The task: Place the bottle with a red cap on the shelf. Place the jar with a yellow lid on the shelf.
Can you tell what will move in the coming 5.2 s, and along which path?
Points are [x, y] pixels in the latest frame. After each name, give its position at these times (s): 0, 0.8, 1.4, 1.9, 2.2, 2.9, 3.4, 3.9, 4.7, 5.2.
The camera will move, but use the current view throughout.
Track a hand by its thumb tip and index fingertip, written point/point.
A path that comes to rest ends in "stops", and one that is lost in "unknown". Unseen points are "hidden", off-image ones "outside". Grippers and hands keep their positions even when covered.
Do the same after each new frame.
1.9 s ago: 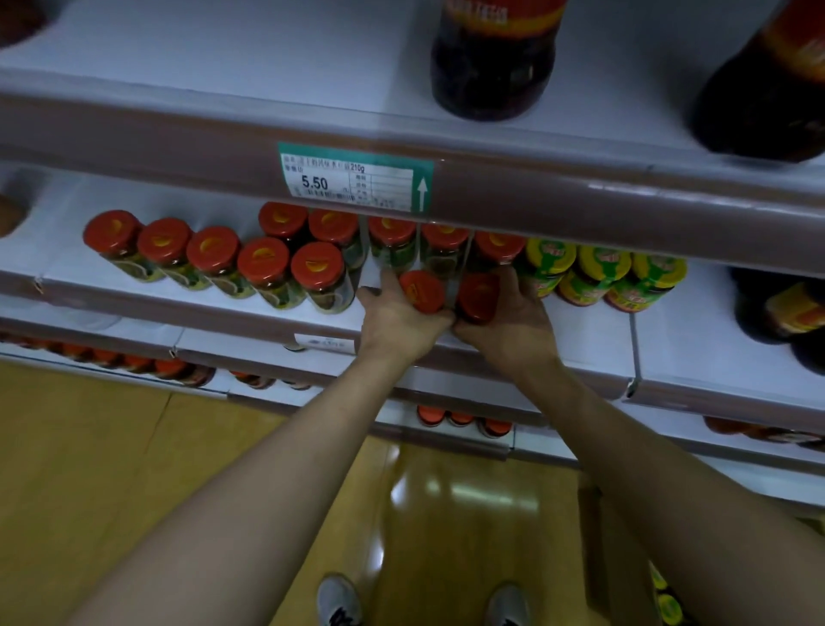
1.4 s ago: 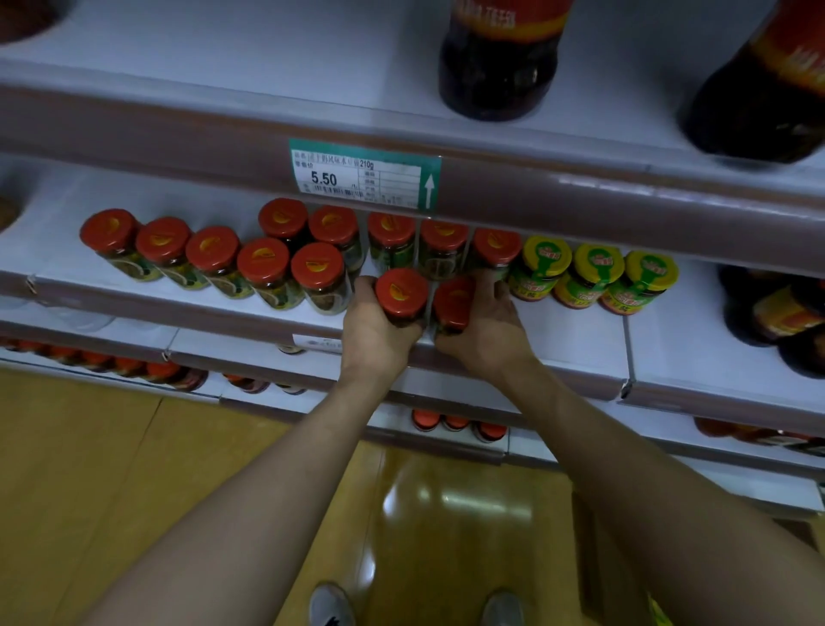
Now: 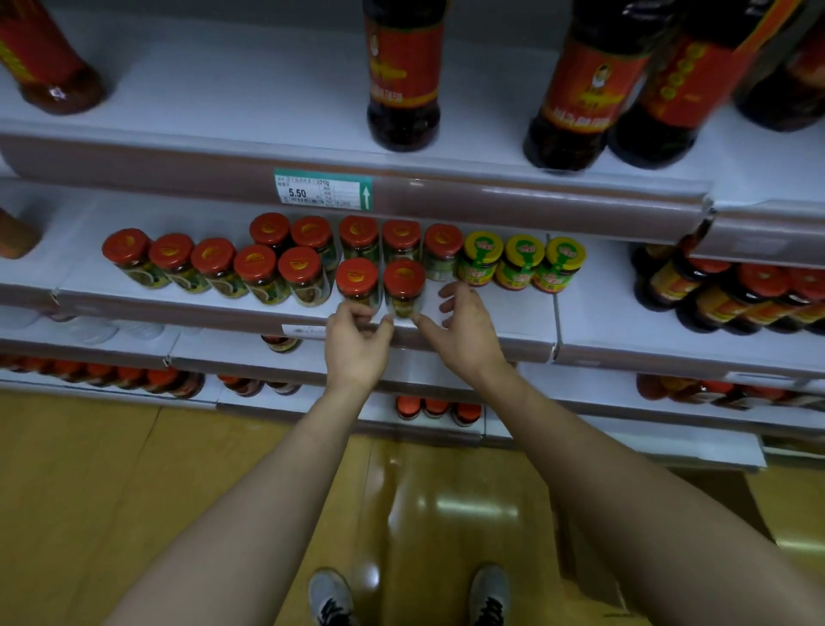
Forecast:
yellow-lidded jar: hidden hidden [631, 494] [631, 494] [631, 494] [631, 494] [631, 494] [631, 494] [620, 495] [611, 494]
left hand: [392, 314]/[373, 314] [672, 454]/[672, 456] outside outside outside outside outside [727, 508]/[718, 501] [618, 526]/[605, 494] [614, 518]/[593, 494]
right hand: [415, 315]/[441, 295] outside/[775, 447] outside outside outside outside outside [741, 504]/[729, 493] [633, 495]/[608, 490] [623, 498]/[600, 488]

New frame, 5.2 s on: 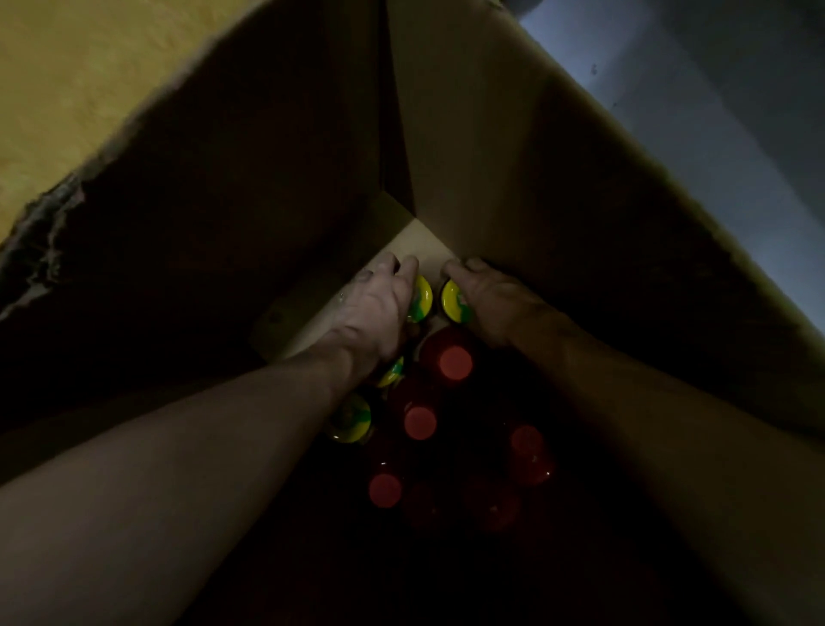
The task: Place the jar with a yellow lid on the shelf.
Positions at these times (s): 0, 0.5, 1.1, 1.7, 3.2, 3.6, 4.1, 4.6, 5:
yellow-lidded jar: [418, 299] [424, 282] hidden hidden hidden hidden hidden hidden hidden
yellow-lidded jar: [455, 301] [528, 310] hidden hidden hidden hidden hidden hidden hidden
left hand: [409, 329]/[415, 265] [405, 351]/[440, 227] unknown
right hand: [467, 322]/[445, 277] [533, 389]/[517, 258] unknown

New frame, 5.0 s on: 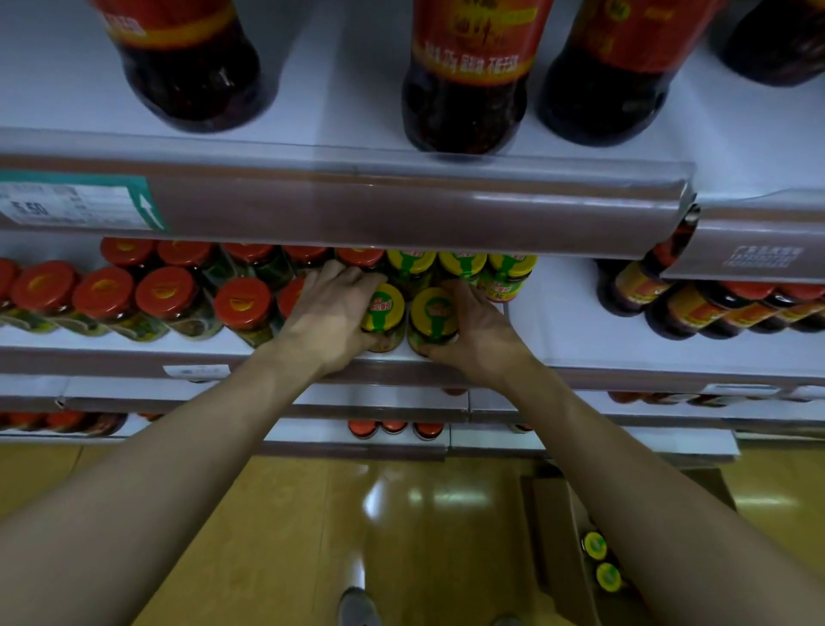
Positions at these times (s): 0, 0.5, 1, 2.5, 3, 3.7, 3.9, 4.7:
left hand: [389, 334]/[381, 271] [387, 336]/[377, 270] [389, 344]/[375, 263] outside outside [677, 608]/[658, 595] [642, 586]/[617, 579] [612, 565]/[585, 563]
right hand: [417, 341]/[439, 290] [416, 336]/[439, 282] [424, 349]/[459, 280] outside outside [699, 585]/[680, 573] [647, 573]/[632, 566] [599, 557]/[574, 544]

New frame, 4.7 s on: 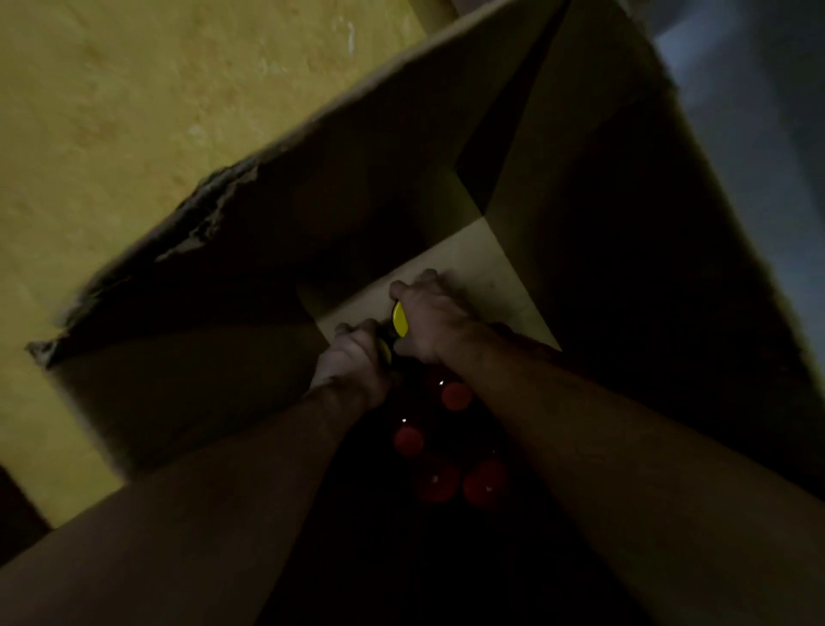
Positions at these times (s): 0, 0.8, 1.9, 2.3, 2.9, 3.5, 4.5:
yellow-lidded jar: [383, 350] [386, 286] hidden hidden hidden hidden hidden
yellow-lidded jar: [402, 319] [424, 272] hidden hidden hidden hidden hidden
left hand: [398, 373]/[375, 333] [389, 311]/[367, 248] unknown
right hand: [398, 347]/[394, 299] [430, 296]/[424, 246] unknown

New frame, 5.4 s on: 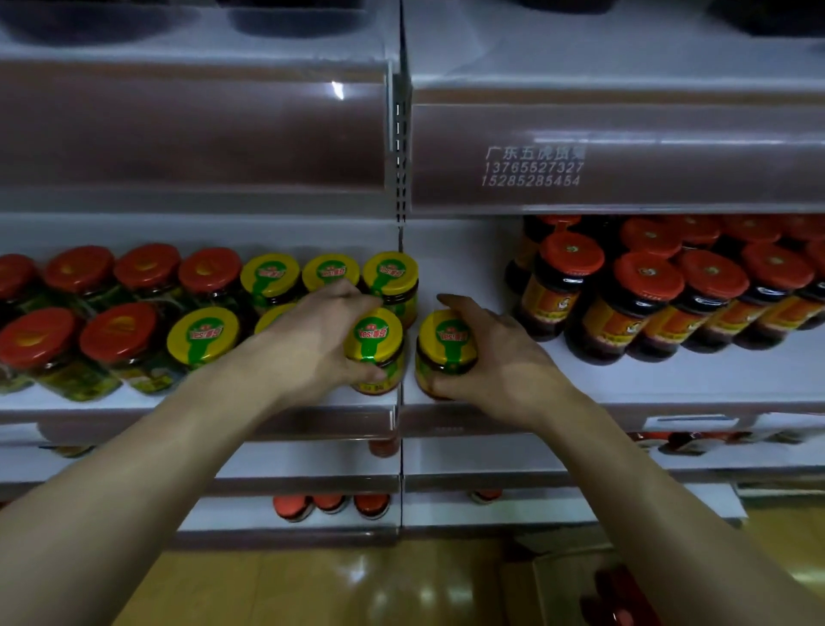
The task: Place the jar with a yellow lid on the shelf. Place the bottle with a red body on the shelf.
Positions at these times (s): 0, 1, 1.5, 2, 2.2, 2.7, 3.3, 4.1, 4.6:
red sauce bottle with blue label: [625, 624] [625, 624] [625, 624] [625, 624] [625, 624] [625, 624] [625, 624] [613, 612] [608, 606]
left hand: [386, 374]/[383, 293] [410, 439]/[378, 379] unknown
right hand: [425, 374]/[439, 296] [542, 402]/[551, 392] unknown

